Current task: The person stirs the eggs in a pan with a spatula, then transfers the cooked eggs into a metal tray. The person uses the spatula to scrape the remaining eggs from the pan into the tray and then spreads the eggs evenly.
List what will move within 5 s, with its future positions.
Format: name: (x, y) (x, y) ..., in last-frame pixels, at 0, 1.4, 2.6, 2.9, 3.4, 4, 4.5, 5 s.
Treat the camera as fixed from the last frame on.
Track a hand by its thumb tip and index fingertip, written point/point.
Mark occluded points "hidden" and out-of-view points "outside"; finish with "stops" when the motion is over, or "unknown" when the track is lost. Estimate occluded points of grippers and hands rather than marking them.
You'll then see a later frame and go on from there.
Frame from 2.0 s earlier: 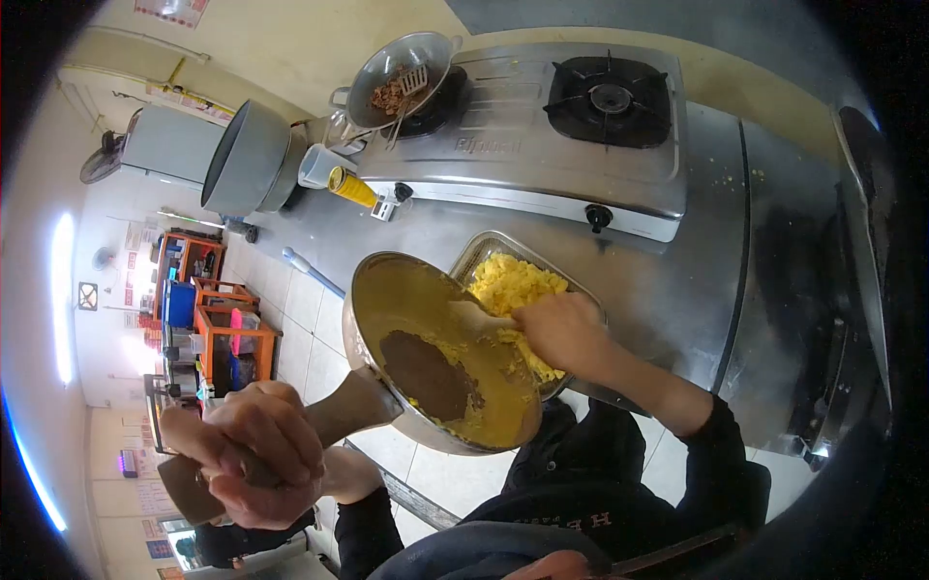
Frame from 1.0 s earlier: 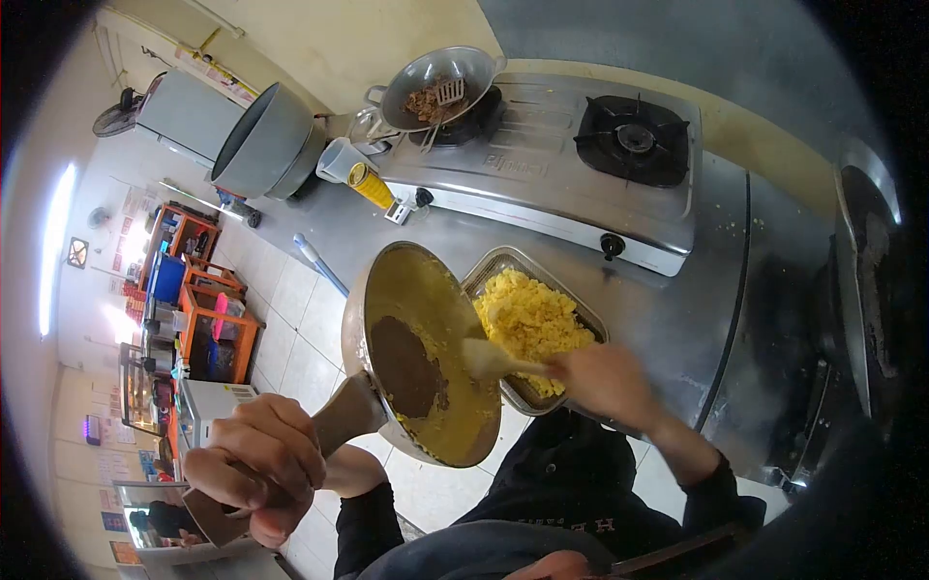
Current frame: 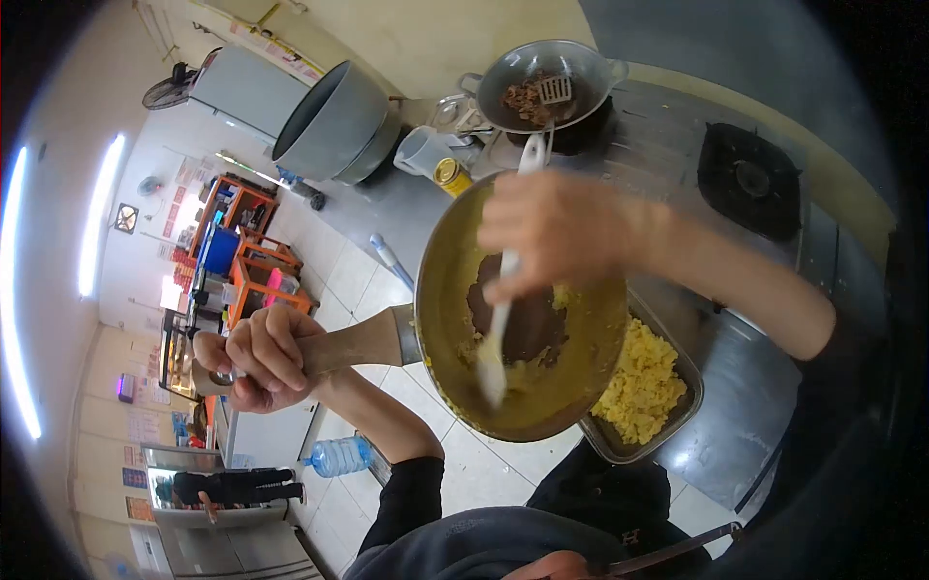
yellow frying pan with wooden handle: (518, 319) (643, 425) (715, 480) (715, 506) (706, 519) (659, 360) (779, 117) (756, 144)
white spatula: (504, 297) (669, 371) (648, 399) (667, 402) (670, 396) (720, 478) (712, 480) (704, 469)
left hand: (235, 381)/(225, 368) (301, 572)/(250, 533) outside outside outside (123, 477)/(114, 454) (712, 30)/(691, 38) (727, 283)/(700, 269)
right hand: (519, 275)/(507, 282) (705, 362)/(686, 350) (689, 407)/(677, 392) (695, 408)/(686, 390) (705, 415)/(695, 394) (750, 504)/(749, 490) (705, 529)/(714, 520) (697, 518)/(710, 505)

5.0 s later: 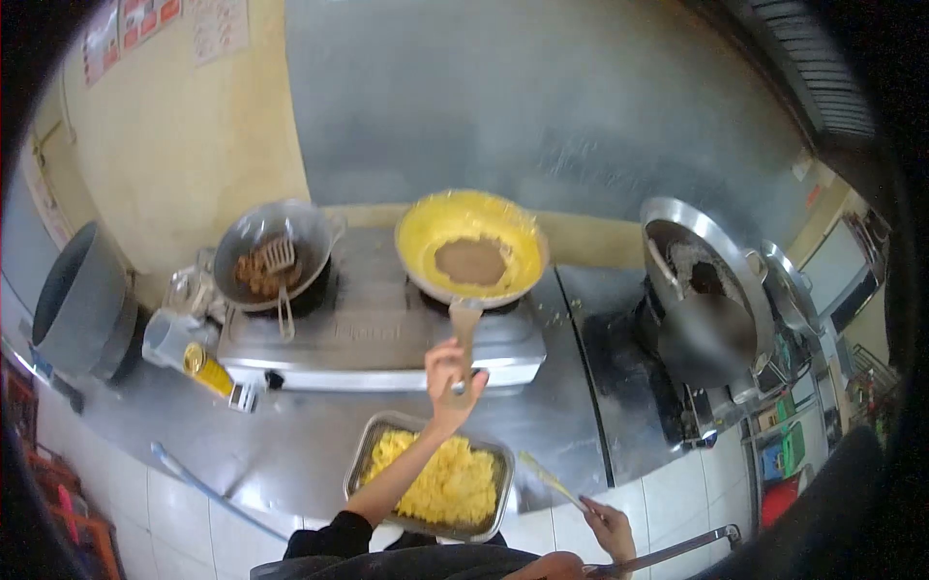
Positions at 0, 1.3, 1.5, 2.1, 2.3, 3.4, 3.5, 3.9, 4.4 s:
white spatula: (557, 486) (417, 522) (413, 523) (403, 487) (403, 510) (464, 473) (449, 474) (406, 504) (468, 485)
left hand: (484, 368)/(458, 370) (364, 518)/(357, 505) stops
right hand: (588, 510)/(587, 497) (455, 550)/(445, 533) (454, 549)/(446, 533) (431, 527)/(427, 506) (443, 538)/(433, 519) (494, 493)/(489, 479) (481, 495)/(476, 480) (439, 535)/(431, 515) (508, 512)/(494, 495)

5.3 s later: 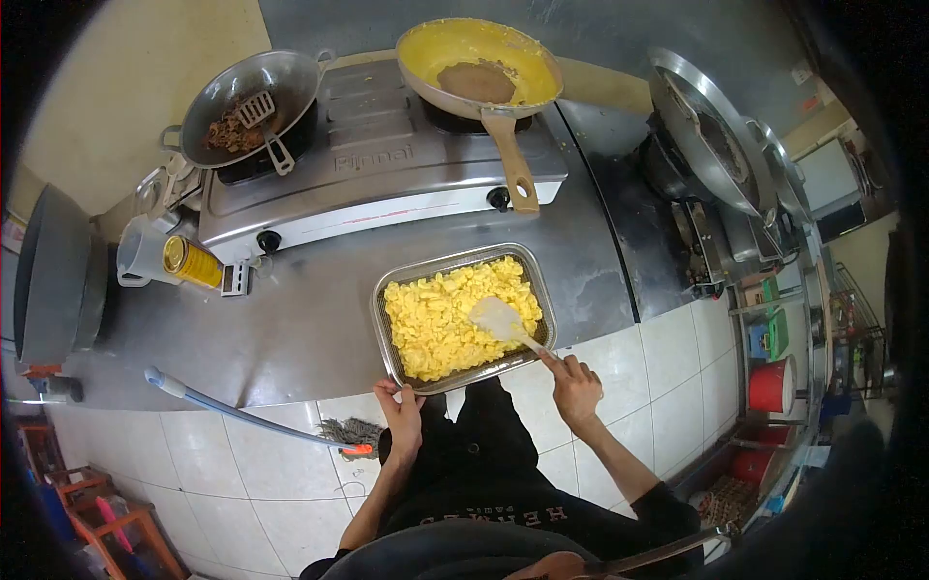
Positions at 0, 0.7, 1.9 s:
white spatula: (520, 335) (584, 286) (499, 55)
left hand: (408, 383)/(396, 376) (400, 385)/(374, 373) (351, 363)/(333, 340)
right hand: (559, 367)/(546, 348) (615, 329)/(616, 304) (465, 118)/(455, 129)

